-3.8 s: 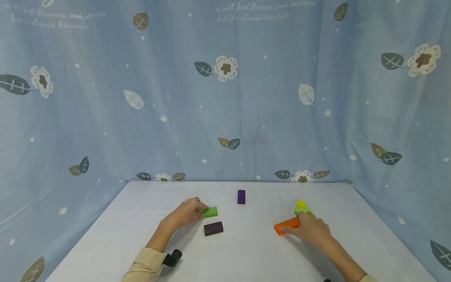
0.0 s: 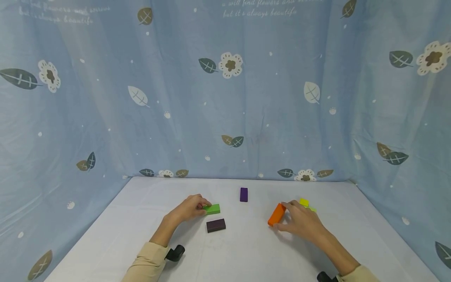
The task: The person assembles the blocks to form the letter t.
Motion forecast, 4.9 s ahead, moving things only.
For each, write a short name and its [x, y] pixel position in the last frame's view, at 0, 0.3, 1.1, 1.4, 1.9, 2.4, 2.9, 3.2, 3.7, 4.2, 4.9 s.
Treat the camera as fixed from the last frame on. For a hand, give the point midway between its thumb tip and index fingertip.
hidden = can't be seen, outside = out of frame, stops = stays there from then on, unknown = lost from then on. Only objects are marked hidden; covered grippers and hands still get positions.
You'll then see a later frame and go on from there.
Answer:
orange block: [277, 215] [273, 213] [264, 214] [262, 214] [260, 214] [257, 217] [253, 220] [251, 222] [251, 224] stops
right hand: [279, 218] [275, 215] [265, 216] [262, 216] [260, 216] [257, 219] [252, 223] [251, 224] [251, 227] stops

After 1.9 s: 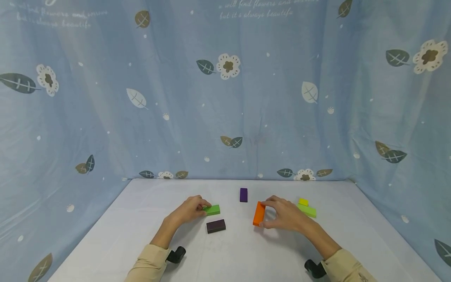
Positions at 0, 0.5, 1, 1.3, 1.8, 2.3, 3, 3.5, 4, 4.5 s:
orange block: [259, 214] [256, 217] [252, 221] [251, 222] [251, 224] stops
right hand: [260, 216] [257, 219] [252, 223] [250, 225] [250, 227] [251, 228] [252, 229] [251, 229] [252, 229] [251, 234]

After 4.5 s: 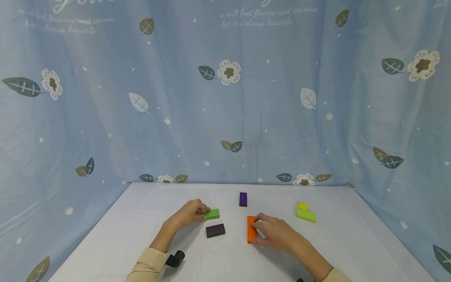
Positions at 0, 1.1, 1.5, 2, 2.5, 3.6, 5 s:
green block: [211, 214] [211, 214] [211, 214] [212, 214] [213, 214] [220, 211] [237, 210]
left hand: [205, 217] [206, 218] [205, 218] [206, 217] [206, 216] [216, 213] [232, 212]

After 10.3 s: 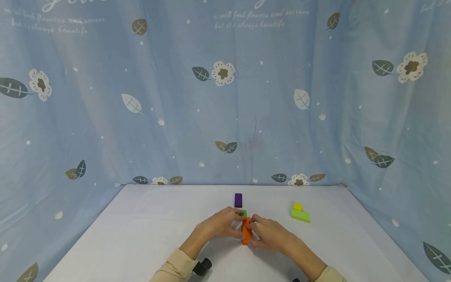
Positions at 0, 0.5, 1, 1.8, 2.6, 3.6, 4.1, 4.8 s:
right hand: [246, 240] [245, 240] [247, 239] [250, 215] [247, 204] [239, 198] stops

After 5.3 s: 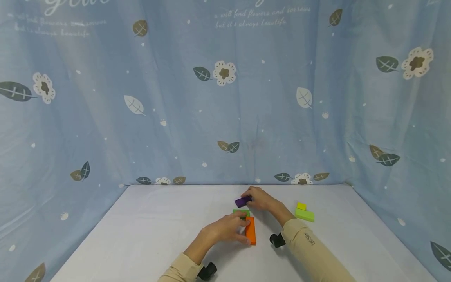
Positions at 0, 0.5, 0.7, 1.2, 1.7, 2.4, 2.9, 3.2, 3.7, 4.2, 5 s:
purple block: [243, 201] [247, 202] [248, 202] [253, 201] [257, 204] [259, 208] [260, 210] stops
right hand: [243, 203] [247, 204] [248, 204] [252, 203] [258, 206] [259, 211] [260, 213] stops

